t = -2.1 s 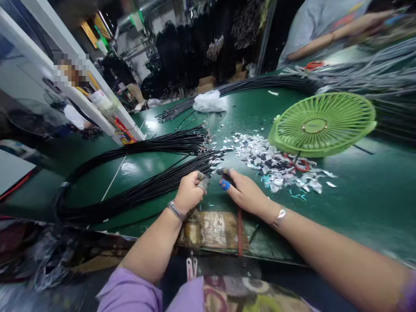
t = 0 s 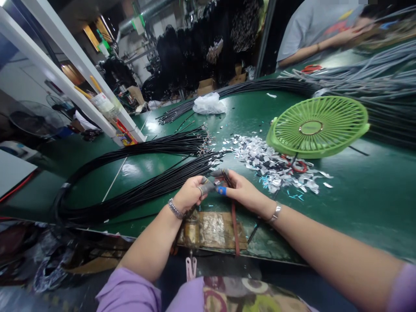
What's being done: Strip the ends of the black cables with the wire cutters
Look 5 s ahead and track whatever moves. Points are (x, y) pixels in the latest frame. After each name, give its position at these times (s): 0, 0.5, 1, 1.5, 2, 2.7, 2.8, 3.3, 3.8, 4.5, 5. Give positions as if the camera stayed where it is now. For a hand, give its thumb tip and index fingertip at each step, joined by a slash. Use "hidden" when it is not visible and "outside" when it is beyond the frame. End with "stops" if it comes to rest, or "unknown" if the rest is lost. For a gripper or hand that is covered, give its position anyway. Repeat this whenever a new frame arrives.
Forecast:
wire cutters with red strap: (228, 179) (229, 182) (228, 186) (234, 180) (231, 182) (226, 181) (226, 177) (227, 191) stops
black cable: (213, 184) (214, 185) (215, 192) (215, 188) (212, 185) (215, 190) (213, 187) (213, 189) (212, 192) stops
left hand: (220, 184)/(208, 189) (218, 188)/(212, 193) (218, 196)/(212, 200) (221, 195)/(210, 194) (223, 197)/(211, 194) (222, 203)/(213, 200) (219, 200)/(213, 198) (214, 199)/(209, 191) (215, 199)/(213, 194) stops
right hand: (214, 190)/(214, 179) (214, 190)/(215, 187) (217, 197)/(223, 197) (219, 190)/(223, 188) (218, 192)/(218, 185) (212, 189)/(218, 186) (215, 180)/(219, 183) (220, 192)/(220, 204) (219, 197)/(225, 208) (219, 195)/(228, 204) (217, 198)/(232, 204)

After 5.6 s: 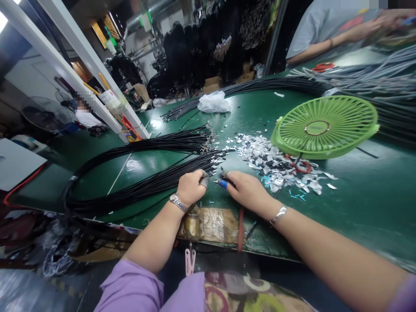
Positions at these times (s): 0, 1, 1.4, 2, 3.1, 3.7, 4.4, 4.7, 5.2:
wire cutters with red strap: (228, 180) (231, 176) (229, 177) (235, 175) (224, 178) (230, 176) (229, 180) (230, 175) (225, 180)
black cable: (209, 177) (213, 179) (219, 184) (218, 182) (211, 176) (211, 177) (216, 186) (209, 174) (212, 179)
left hand: (206, 180)/(206, 180) (207, 182)/(209, 182) (214, 187)/(215, 188) (214, 185)/(215, 186) (215, 177)/(209, 182) (211, 180)/(210, 180) (218, 196)/(214, 198) (214, 174)/(208, 181) (210, 182)/(212, 182)
right hand: (223, 181)/(226, 187) (224, 175)/(230, 184) (220, 188)/(225, 184) (222, 185)/(225, 179) (226, 180)/(221, 183) (222, 180)/(219, 174) (224, 184)/(222, 184) (226, 177)/(224, 174) (229, 181)/(222, 178)

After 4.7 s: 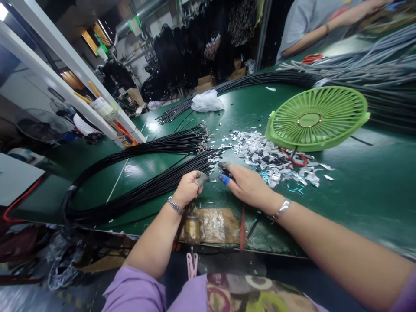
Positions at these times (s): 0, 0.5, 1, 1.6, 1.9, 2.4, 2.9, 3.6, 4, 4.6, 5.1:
wire cutters with red strap: (227, 174) (223, 180) (223, 182) (223, 182) (227, 173) (222, 177) (222, 178) (223, 178) (224, 181) stops
left hand: (211, 175)/(206, 182) (208, 182)/(210, 183) (209, 184)/(211, 184) (210, 185)/(210, 185) (210, 177)/(204, 181) (210, 180)/(206, 179) (214, 178)/(206, 182) (210, 178)/(205, 179) (206, 180)/(207, 178) (209, 179)/(207, 182) (210, 181)/(205, 187)
right hand: (223, 176)/(222, 174) (227, 180)/(219, 177) (227, 182)/(220, 182) (227, 183)/(222, 187) (221, 176)/(223, 182) (212, 179)/(218, 188) (220, 180)/(220, 184) (215, 181)/(219, 186) (211, 182)/(218, 190) (212, 183)/(219, 190) (214, 186)/(220, 194)

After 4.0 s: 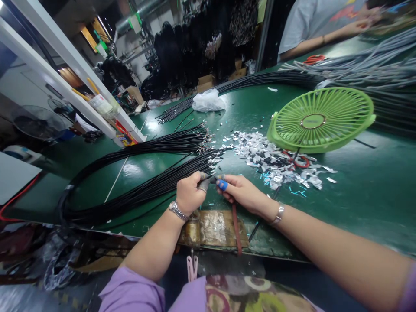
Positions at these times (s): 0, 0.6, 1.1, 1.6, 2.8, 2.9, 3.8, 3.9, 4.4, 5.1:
wire cutters with red strap: (226, 182) (226, 182) (225, 184) (228, 182) (231, 180) (230, 181) (235, 176) stops
left hand: (207, 181)/(207, 179) (210, 180)/(208, 183) (211, 182)/(206, 188) (215, 183)/(210, 192) (219, 186)/(208, 190) (218, 189)/(208, 192) (215, 184)/(212, 187) (213, 184)/(211, 186) (214, 179)/(207, 182) (206, 182)/(209, 181)
right hand: (213, 183)/(219, 191) (213, 184)/(220, 192) (215, 188)/(222, 196) (228, 185)/(217, 180) (224, 187)/(214, 177) (226, 188)/(215, 181) (218, 184)/(222, 180) (217, 182)/(224, 179) (222, 178)/(219, 178) (214, 177)/(222, 183)

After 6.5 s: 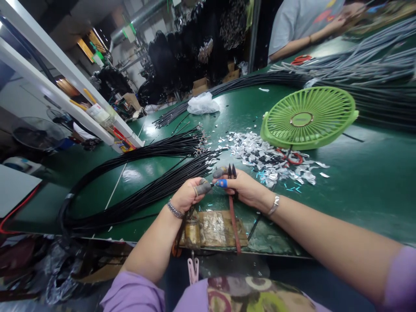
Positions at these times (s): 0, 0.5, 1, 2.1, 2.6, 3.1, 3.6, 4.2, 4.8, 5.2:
wire cutters with red strap: (232, 176) (232, 176) (231, 175) (221, 183) (220, 184) (221, 179) (221, 180) (223, 175) (221, 182) (227, 175)
black cable: (213, 185) (212, 183) (211, 181) (208, 179) (208, 179) (206, 177) (209, 181) stops
left hand: (213, 185)/(207, 190) (213, 189)/(214, 187) (215, 186)/(211, 187) (210, 176)/(203, 185) (209, 177)/(204, 184) (208, 176)/(203, 182) (211, 177)/(204, 184) (206, 179)/(202, 185) (218, 184)/(211, 189) (210, 179)/(205, 185)
right hand: (215, 185)/(216, 177) (215, 186)/(216, 179) (213, 179)/(218, 181) (214, 185)/(217, 190) (213, 186)/(218, 192) (212, 181)/(217, 186) (209, 184)/(216, 189) (213, 180)/(216, 183) (205, 196)/(210, 184) (213, 184)/(212, 172)

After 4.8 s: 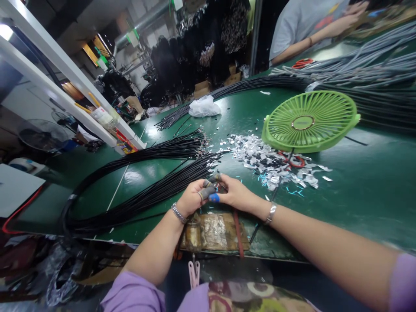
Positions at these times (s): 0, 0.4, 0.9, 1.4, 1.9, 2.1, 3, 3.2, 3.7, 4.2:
wire cutters with red strap: (222, 185) (228, 177) (228, 181) (225, 181) (228, 174) (229, 173) (228, 179) (223, 185) (226, 177) (223, 185)
left hand: (219, 187)/(212, 192) (211, 182)/(206, 187) (217, 186)/(211, 190) (219, 186)/(211, 194) (217, 188)/(212, 191) (219, 187)/(212, 193) (216, 184)/(209, 191) (218, 185)/(209, 192) (216, 184)/(208, 190) (213, 184)/(208, 189)
right hand: (206, 198)/(211, 186) (214, 187)/(213, 175) (220, 185)/(219, 184) (219, 186)/(220, 185) (214, 182)/(218, 181) (214, 185)/(218, 182) (218, 184)/(219, 183) (222, 189)/(217, 189) (211, 180)/(217, 183) (216, 189)/(218, 186)

